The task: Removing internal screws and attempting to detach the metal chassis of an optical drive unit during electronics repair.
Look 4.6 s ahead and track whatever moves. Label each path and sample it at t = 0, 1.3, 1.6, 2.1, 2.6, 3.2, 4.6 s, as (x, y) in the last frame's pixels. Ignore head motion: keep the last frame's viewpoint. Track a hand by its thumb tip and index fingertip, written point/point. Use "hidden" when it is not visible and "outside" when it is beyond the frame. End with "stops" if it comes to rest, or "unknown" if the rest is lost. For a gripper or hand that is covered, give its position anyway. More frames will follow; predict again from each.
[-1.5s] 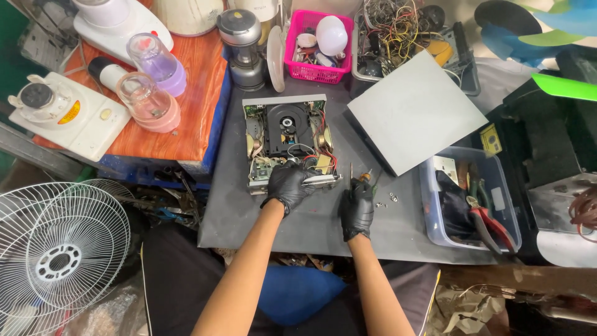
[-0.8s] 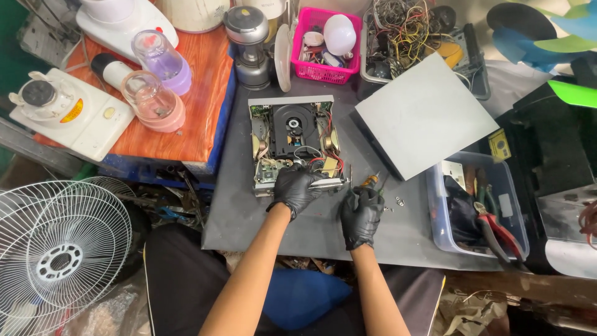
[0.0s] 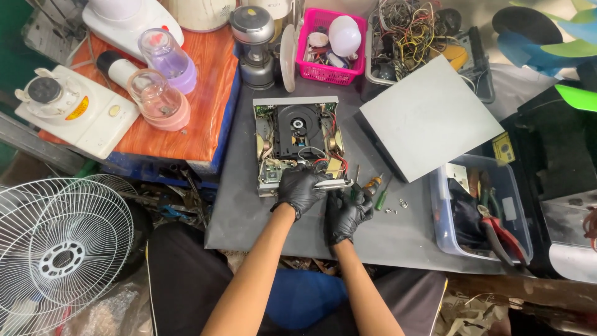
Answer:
long green-handled screwdriver: (355, 187) (355, 187) (355, 187) (355, 187) (356, 189) (360, 180) (319, 215)
left hand: (330, 192)/(328, 181) (368, 224)/(372, 205) (374, 231)/(378, 215) (365, 217)/(369, 202) (318, 197)/(325, 176) (275, 188)/(273, 168) (301, 189)/(304, 173)
right hand: (330, 193)/(334, 196) (389, 212)/(393, 211) (387, 214)/(390, 212) (372, 205)/(372, 205) (350, 196)/(357, 198) (355, 193)/(359, 189) (317, 220)/(318, 226)

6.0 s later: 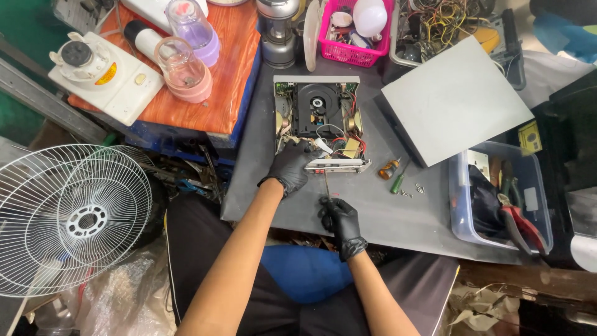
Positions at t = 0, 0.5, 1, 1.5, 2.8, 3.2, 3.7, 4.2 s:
right hand: (326, 200)/(321, 203) (329, 201)/(323, 201) (330, 204)/(322, 200) (326, 202)/(331, 195) (325, 204)/(322, 202) (326, 203)/(328, 196) (325, 202)/(321, 202) (328, 202)/(322, 196)

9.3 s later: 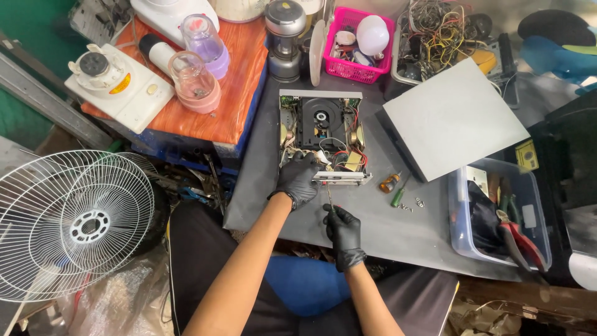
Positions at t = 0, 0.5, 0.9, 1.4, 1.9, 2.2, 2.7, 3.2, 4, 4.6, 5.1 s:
right hand: (330, 211)/(326, 206) (332, 211)/(324, 206) (328, 212)/(331, 205) (328, 210)/(326, 204) (331, 211)/(332, 199) (329, 214)/(327, 207) (325, 218)/(325, 204) (328, 215)/(326, 209) (334, 214)/(328, 203) (328, 209)/(333, 201) (339, 210)/(337, 197)

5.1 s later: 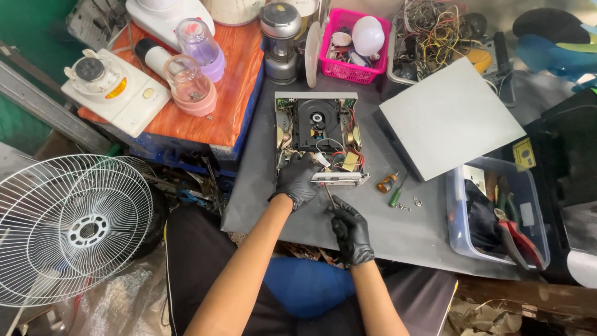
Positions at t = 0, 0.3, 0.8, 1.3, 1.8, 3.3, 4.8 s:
right hand: (336, 212)/(334, 199) (330, 214)/(329, 200) (330, 211)/(325, 207) (332, 212)/(325, 201) (327, 214)/(327, 202) stops

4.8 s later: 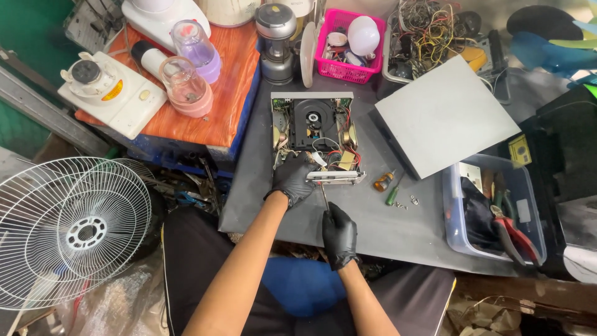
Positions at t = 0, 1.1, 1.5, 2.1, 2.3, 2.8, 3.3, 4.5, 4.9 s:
long green-handled screwdriver: (328, 208) (327, 211) (323, 209) (326, 209) (325, 211) (328, 211) (331, 208) (368, 176) (367, 188)
right hand: (326, 211)/(328, 204) (325, 208)/(320, 210) (320, 210)/(316, 214) (324, 208)/(322, 208) (322, 210)/(322, 206) (326, 210)/(325, 204) (326, 214)/(332, 201) (365, 185)/(366, 175) (365, 186)/(372, 177)

